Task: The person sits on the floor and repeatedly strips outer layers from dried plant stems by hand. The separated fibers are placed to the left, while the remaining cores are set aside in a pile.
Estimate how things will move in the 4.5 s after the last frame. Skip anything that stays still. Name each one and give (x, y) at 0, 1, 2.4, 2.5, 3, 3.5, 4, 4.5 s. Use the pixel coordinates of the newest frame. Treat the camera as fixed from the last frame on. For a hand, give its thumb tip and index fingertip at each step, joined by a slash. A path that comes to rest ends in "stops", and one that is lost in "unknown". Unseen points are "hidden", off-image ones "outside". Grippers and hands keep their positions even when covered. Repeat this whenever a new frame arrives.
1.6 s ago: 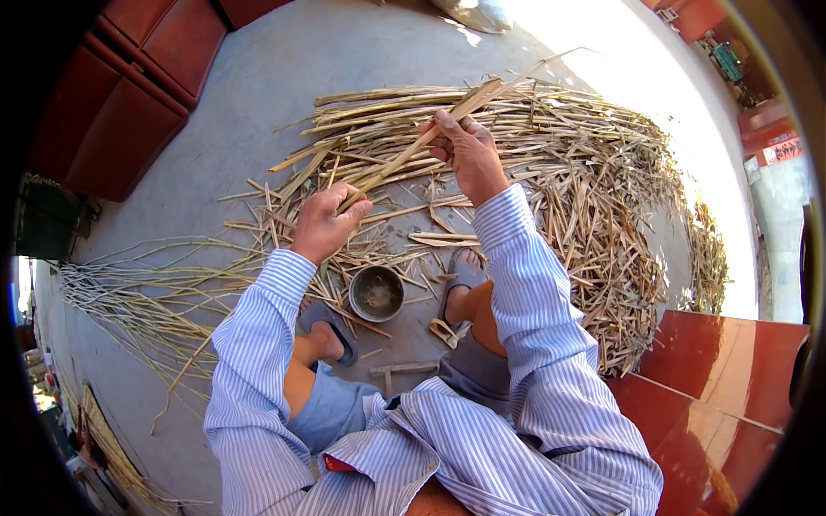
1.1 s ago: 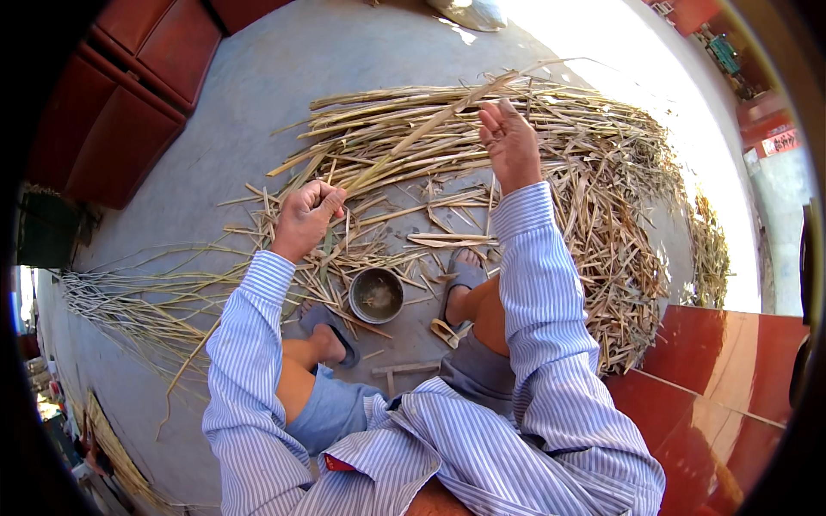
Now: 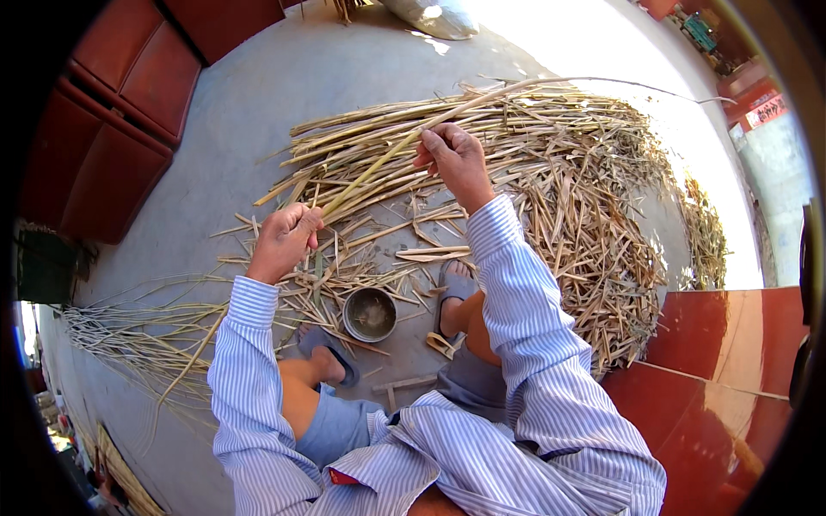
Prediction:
long dried reed stem: (368, 175) (363, 196) (345, 180) (346, 173) (348, 154) (366, 195) (373, 177) (370, 200)
left hand: (321, 210)/(316, 232) (325, 244)/(307, 248) (328, 196)/(316, 211) (325, 195)/(313, 207) (320, 182)/(314, 188) (325, 242)/(312, 237) (366, 195)/(358, 195) (350, 224)/(337, 227)
right hand: (426, 133)/(421, 140) (438, 120)/(430, 121) (381, 148)/(373, 142) (388, 141)/(383, 141) (428, 147)/(432, 150) (454, 126)/(447, 124) (390, 150)/(382, 147) (456, 115)/(450, 125)

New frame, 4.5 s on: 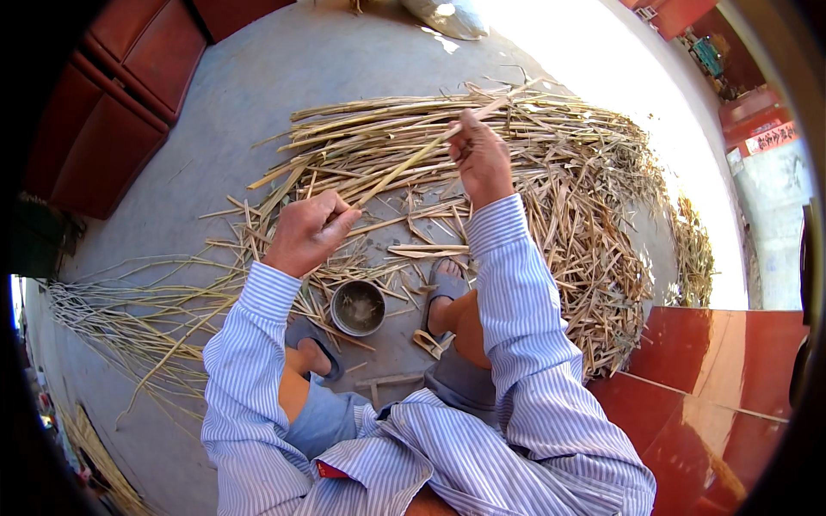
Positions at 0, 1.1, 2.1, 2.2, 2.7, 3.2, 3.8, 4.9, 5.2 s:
long dried reed stem: (377, 190) (292, 169) (331, 149) (330, 151) (336, 157) (338, 179) (309, 187) (313, 203) (285, 196)
left hand: (354, 212)/(341, 214) (262, 201)/(251, 204) (297, 167)/(286, 180) (297, 167)/(286, 180) (323, 168)/(308, 174) (327, 193)/(311, 198) (283, 204)/(269, 210) (295, 217)/(282, 219) (270, 210)/(258, 214)
right hand: (471, 113)/(464, 122) (496, 119)/(489, 127) (445, 115)/(444, 120) (445, 117)/(444, 125) (474, 133)/(470, 141) (442, 126)/(433, 137) (457, 124)/(444, 126) (449, 132)/(444, 136) (478, 127)/(476, 129)

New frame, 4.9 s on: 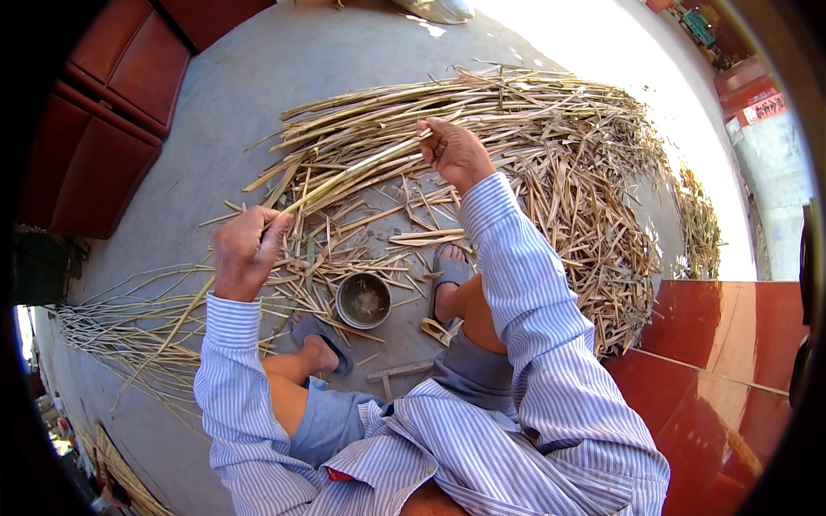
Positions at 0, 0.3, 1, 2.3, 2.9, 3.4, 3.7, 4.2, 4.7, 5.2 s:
long dried reed stem: (303, 201) (274, 198) (259, 203) (296, 220) (273, 259) (227, 243) (199, 228) (191, 314) (187, 332) (198, 299)
left hand: (285, 217)/(273, 221) (261, 213)/(250, 218) (248, 218)/(238, 222) (292, 234)/(281, 238) (302, 244)/(289, 243) (291, 222)/(285, 212) (265, 213)/(261, 199) (263, 271)/(256, 268) (246, 291)/(238, 286) (242, 310)/(227, 283)
right hand: (436, 117)/(432, 122) (465, 109)/(464, 111) (486, 123)/(485, 121) (412, 121)/(411, 128) (409, 128)/(404, 135) (474, 145)/(471, 155) (463, 149)/(459, 157) (273, 300)/(268, 309) (234, 316)/(240, 320) (283, 281)/(281, 275)

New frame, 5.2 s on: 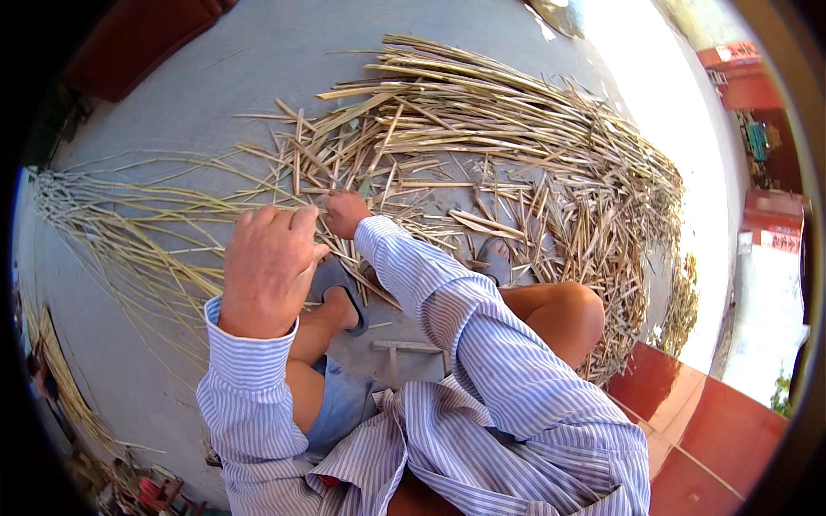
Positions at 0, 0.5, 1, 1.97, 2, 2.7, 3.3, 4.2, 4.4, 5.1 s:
long dried reed stem: hidden (504, 157) (524, 166) (605, 171) (604, 171) (556, 134) (563, 142) (543, 149) (563, 157) (515, 140)
left hand: (318, 254)/(310, 210) (350, 257)/(353, 215) (390, 252)/(394, 213) (448, 142)/(418, 133) (447, 141)/(416, 133) (526, 116)/(509, 98) (505, 132)/(479, 117) (541, 158)/(526, 143) (497, 139)/(476, 132) (494, 150)/(468, 137)
right hand: (326, 216)/(324, 208) (471, 161)/(475, 153) (488, 158)/(495, 164) (557, 133)/(545, 128) (558, 135)/(547, 129) (576, 130)/(561, 132) (613, 153)/(603, 138) (561, 133)/(546, 139) (605, 145)/(596, 149) (607, 146)/(588, 142)

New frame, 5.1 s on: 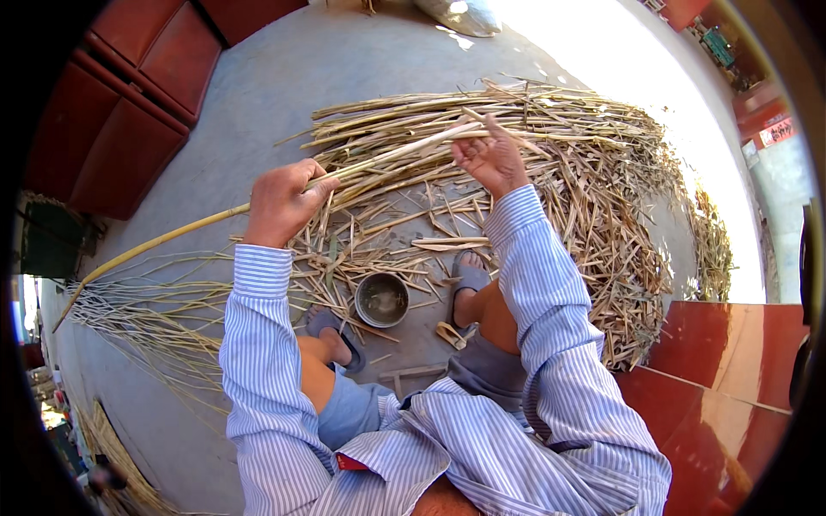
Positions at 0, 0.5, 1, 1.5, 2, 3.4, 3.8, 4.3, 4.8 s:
long dried reed stem: (368, 164) (342, 172) (343, 168) (358, 162) (326, 178) (320, 177) (314, 174) (319, 200) (293, 208)
left hand: (338, 182)/(322, 181) (288, 201)/(275, 201) (304, 193)/(286, 191) (344, 171)/(324, 170) (277, 201)/(268, 202) (284, 200)/(274, 202) (296, 197)/(282, 194) (306, 206)/(296, 213) (261, 223)/(252, 230)
right hand: (484, 119)/(468, 126) (510, 126)/(492, 126) (460, 119)/(457, 126) (416, 135)/(412, 144) (481, 124)/(463, 125) (462, 109)/(451, 114) (472, 115)/(462, 123) (497, 110)/(491, 115) (539, 114)/(534, 111)

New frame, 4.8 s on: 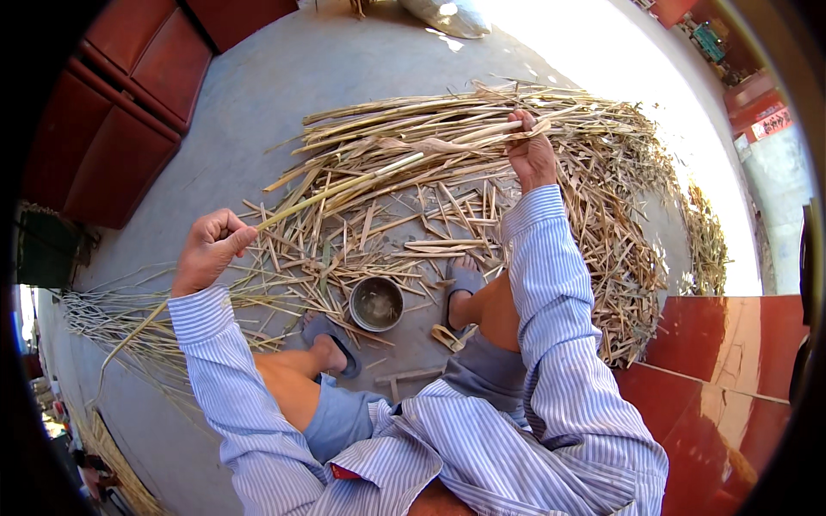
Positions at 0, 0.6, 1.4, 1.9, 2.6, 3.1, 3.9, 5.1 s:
long dried reed stem: (284, 214) (302, 214) (302, 209) (308, 212) (304, 222) (317, 204) (341, 192) (354, 175)
left hand: (253, 230)/(244, 238) (275, 230)/(270, 235) (280, 229)/(270, 232) (290, 234)/(276, 237) (290, 236)/(280, 238) (301, 227)/(291, 230) (327, 204)/(317, 206) (337, 189)/(325, 190)
right hand: (527, 114)/(521, 111) (509, 125)/(504, 126) (438, 130)/(430, 132) (440, 117)/(436, 126) (483, 113)/(476, 115) (395, 139)/(386, 140) (367, 152)/(369, 163) (425, 122)/(419, 131)

